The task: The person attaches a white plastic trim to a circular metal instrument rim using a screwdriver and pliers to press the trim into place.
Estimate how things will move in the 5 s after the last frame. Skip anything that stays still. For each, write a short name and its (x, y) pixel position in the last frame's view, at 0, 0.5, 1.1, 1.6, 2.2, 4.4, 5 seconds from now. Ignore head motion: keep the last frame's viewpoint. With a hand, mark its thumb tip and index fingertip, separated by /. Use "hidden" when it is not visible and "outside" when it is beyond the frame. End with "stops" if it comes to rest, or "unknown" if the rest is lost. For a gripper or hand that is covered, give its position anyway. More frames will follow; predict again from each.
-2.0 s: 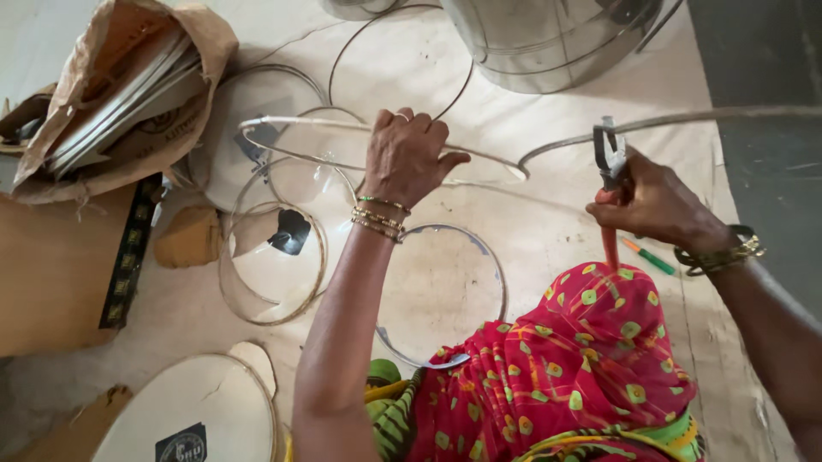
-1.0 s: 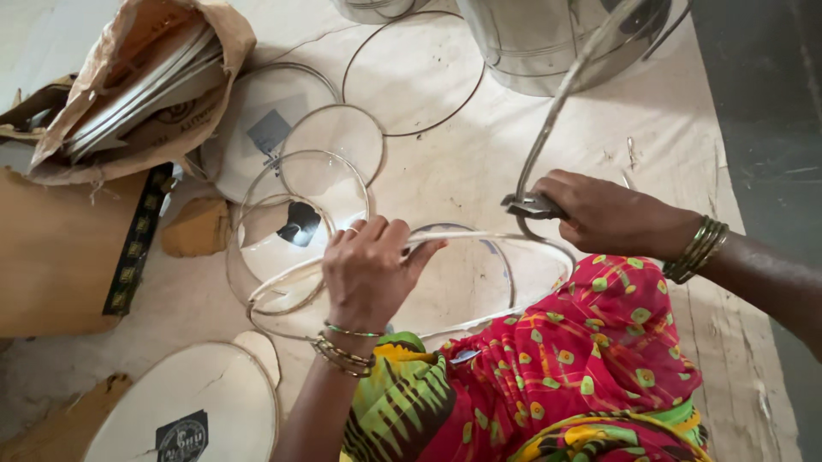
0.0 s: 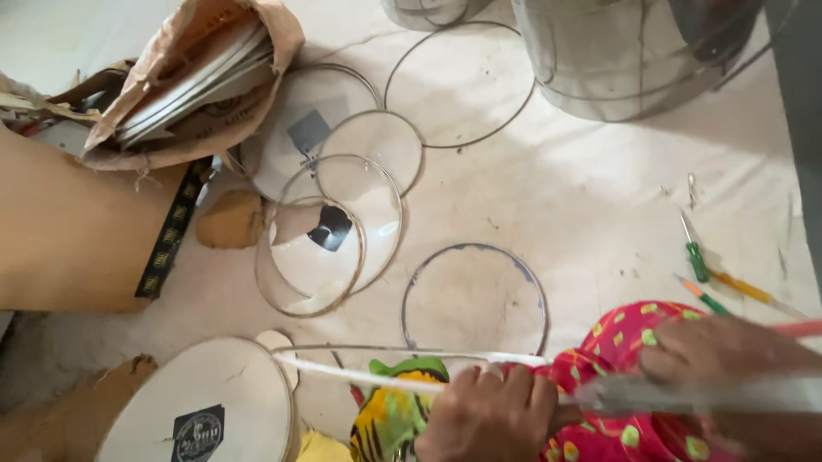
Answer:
metal hoop with white plastic trim: (417, 370) (414, 375) (438, 314) (383, 285) (340, 265) (308, 245) (359, 217)
long bent metal strip: (719, 391) (705, 354) (661, 203) (596, 145) (576, 183) (710, 172) (710, 172)
red-handled pliers: (668, 379) (770, 342) (715, 224) (622, 186) (523, 227) outside outside
green-handled screwdriver: (695, 254) (695, 254) (695, 254) (695, 254) (695, 254) (695, 254) (659, 221)
left hand: (579, 410)/(520, 400) (410, 382)/(388, 389) (336, 327)/(315, 337) (294, 304)/(266, 313) (297, 255)/(290, 285) (230, 271)/(223, 268) (262, 238)/(278, 237)
right hand: (682, 396)/(675, 378) (691, 378)/(686, 358) (671, 246)/(677, 228) (585, 203)/(589, 195) (499, 213)/(509, 210) (720, 268)/(737, 265) (653, 238)/(669, 236)

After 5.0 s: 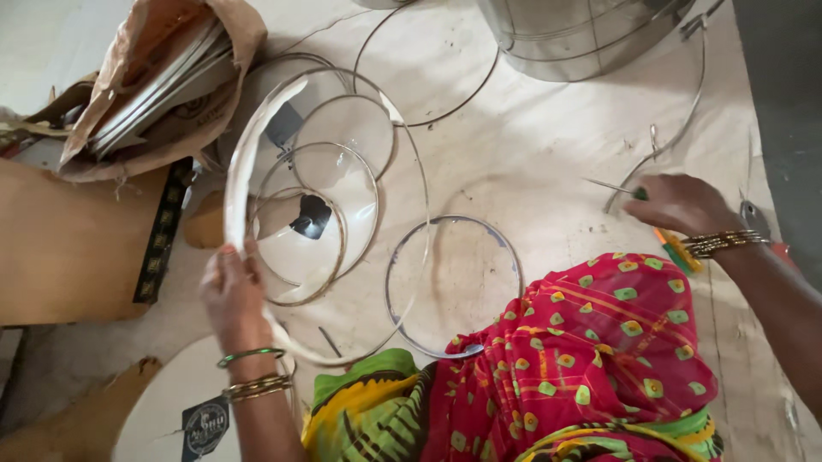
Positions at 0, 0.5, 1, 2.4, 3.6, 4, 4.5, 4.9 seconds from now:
metal hoop with white plastic trim: (327, 216) (407, 230) (408, 248) stops
green-handled screwdriver: (632, 193) (361, 169) (460, 180) (401, 197) (400, 194) (400, 204) (394, 191) (393, 179)
left hand: (232, 245)/(249, 242) (461, 231)/(420, 202) (260, 248)/(237, 224) (302, 227)/(304, 223) (307, 226)/(307, 223) (307, 226)/(308, 222) (309, 217)/(309, 213) (303, 220)/(303, 216)
right hand: (626, 210)/(644, 207) (354, 184)/(366, 184) (453, 215)/(445, 203) (419, 206)/(404, 198) (420, 206)/(401, 201) (425, 214)/(400, 200) (414, 199)/(394, 188) (415, 187)/(392, 183)

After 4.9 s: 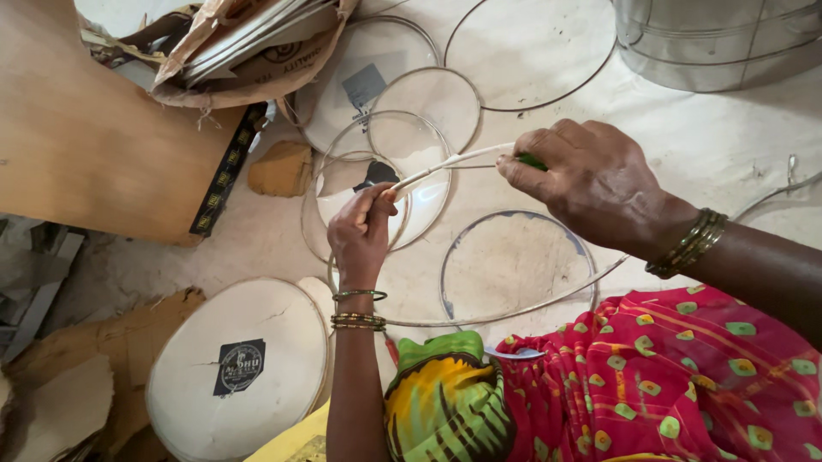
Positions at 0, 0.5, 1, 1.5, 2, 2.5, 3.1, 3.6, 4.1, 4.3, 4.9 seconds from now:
metal hoop with white plastic trim: (495, 234) (498, 236) (499, 236) (514, 241) (495, 245) (486, 185) (431, 74) (479, 38) (555, 179) (555, 194) (518, 198)
green-handled screwdriver: (514, 162) (506, 167) (504, 169) (515, 177) (634, 113) (748, 223) (741, 234) (810, 73) (765, 100) (753, 106) (638, 160)
left hand: (391, 189)/(390, 185) (396, 190)/(394, 187) (398, 193)/(397, 188) (404, 202)/(405, 195) (372, 209)/(373, 202) (340, 216)/(346, 220) (271, 193)/(286, 181) (337, 232)/(347, 223) (320, 228)/(323, 203) (383, 225)/(385, 200) (432, 194)/(439, 184)
right hand: (533, 175)/(508, 167) (523, 185)/(500, 169) (526, 185)/(500, 170) (537, 179)/(507, 171) (622, 139)/(637, 132) (749, 233)/(752, 226) (742, 197)/(742, 205) (786, 57)/(788, 60) (733, 93)/(745, 90) (722, 104)/(736, 103) (621, 161)/(603, 145)

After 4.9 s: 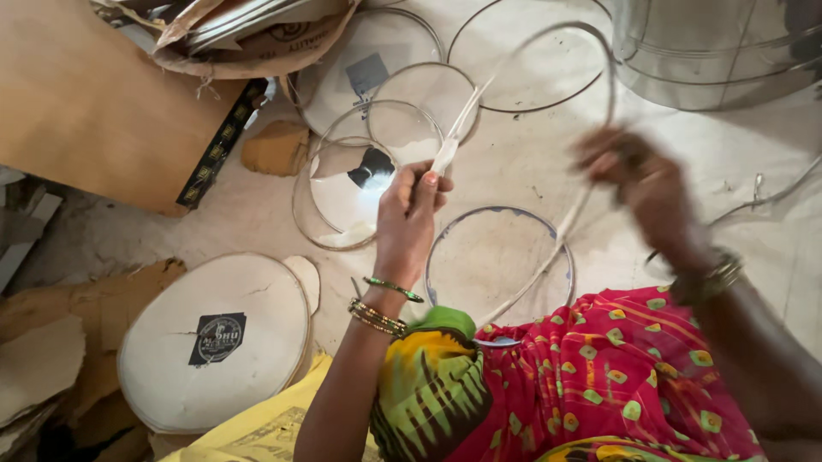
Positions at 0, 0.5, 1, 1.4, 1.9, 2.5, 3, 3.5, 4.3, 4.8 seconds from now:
metal hoop with white plastic trim: (514, 186) (540, 230) (501, 261) (497, 253) (491, 249) (491, 248) (494, 249) (496, 262) (409, 276) (429, 277)
green-handled screwdriver: (625, 160) (591, 215) (607, 214) (589, 166) (524, 185) (522, 195) (525, 179) (698, 163) (792, 391) (792, 391)
left hand: (433, 175)/(440, 168) (507, 175)/(500, 141) (436, 164)/(428, 168) (434, 169)/(424, 179) (437, 167)/(428, 176) (437, 166)/(430, 173) (437, 166)/(429, 175) (413, 185)/(409, 184) (330, 200)/(328, 213) (349, 208)/(349, 226)
right hand: (610, 160)/(596, 145) (567, 227)/(544, 225) (600, 219)/(576, 223) (603, 188)/(579, 149) (545, 220)/(530, 185) (536, 221)/(531, 195) (530, 188)/(530, 184) (680, 189)/(679, 173) (806, 343)/(798, 342) (735, 337)/(757, 339)

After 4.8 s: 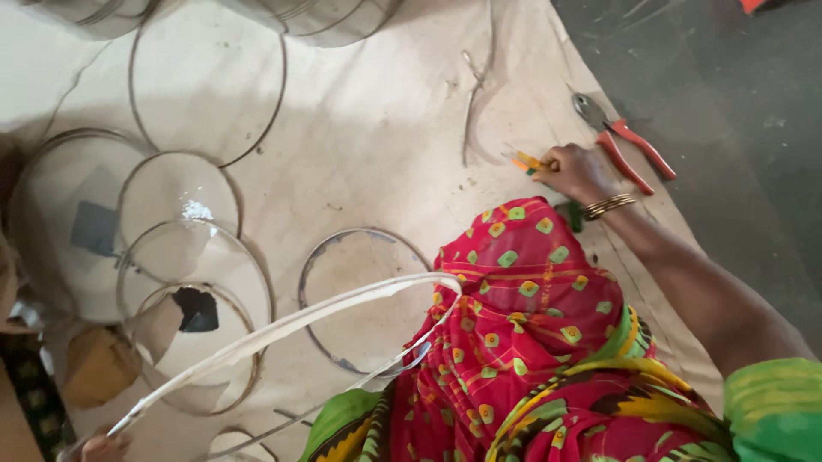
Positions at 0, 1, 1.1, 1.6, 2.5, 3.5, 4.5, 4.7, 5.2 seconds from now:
metal hoop with white plastic trim: (270, 379) (243, 365) (234, 374) (222, 385) (228, 380) (243, 370) (249, 400) stops
yellow-handled screwdriver: (542, 164) (237, 330) (234, 325) (206, 333) (197, 324) (191, 331) (203, 357) (231, 337) (217, 356)
left hand: (108, 425)/(134, 430) (122, 362)/(126, 366) (123, 363)/(127, 367) (119, 372)/(124, 376) (115, 371)/(121, 375) (122, 370)/(129, 374) (136, 414)/(140, 416) (134, 414)/(139, 417) (141, 424)/(145, 428)
right hand: (534, 181)/(549, 168) (275, 335)/(232, 326) (268, 332)/(232, 320) (243, 338)/(206, 333) (229, 328)/(205, 316) (220, 341)/(188, 332) (220, 364)/(196, 355) (254, 347)/(238, 337) (227, 359)/(217, 350)

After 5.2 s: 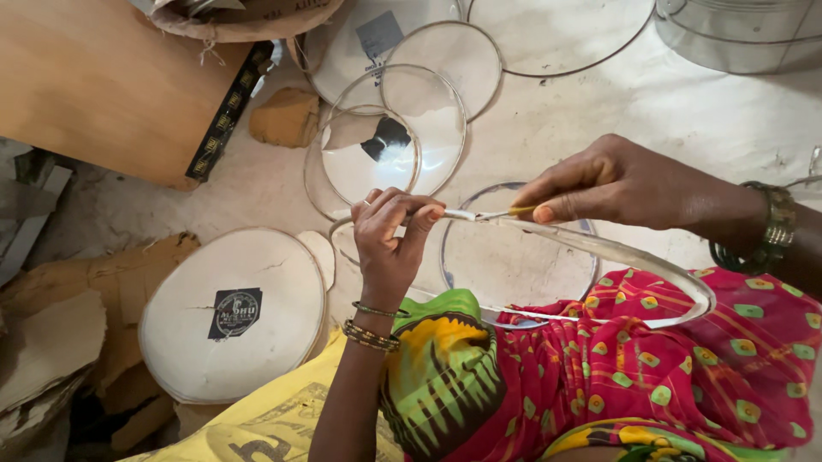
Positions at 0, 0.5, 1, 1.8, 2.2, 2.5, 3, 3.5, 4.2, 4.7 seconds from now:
metal hoop with white plastic trim: (520, 266) (522, 275) (520, 274) (513, 264) (506, 253) (499, 251) (495, 239) (499, 246) (506, 275) (502, 273)
yellow-handled screwdriver: (524, 210) (506, 222) (533, 224) (519, 200) (520, 184) (497, 188) (480, 192) (492, 180) (524, 242) (484, 236)
left hand: (442, 206)/(436, 211) (436, 206)/(428, 209) (436, 205)/(427, 210) (437, 199)/(431, 201) (437, 185)/(432, 190) (430, 180)/(425, 182) (417, 175)/(412, 178) (428, 192)/(420, 188) (413, 239)/(404, 231) (410, 239)/(401, 229)
right hand: (541, 220)/(517, 207) (528, 217)/(496, 223) (549, 250)/(519, 220) (526, 199)/(526, 197) (514, 185)/(530, 187) (492, 191)/(505, 191) (477, 204)/(477, 188) (498, 197)/(507, 189) (533, 262)/(517, 235) (489, 255)/(485, 233)

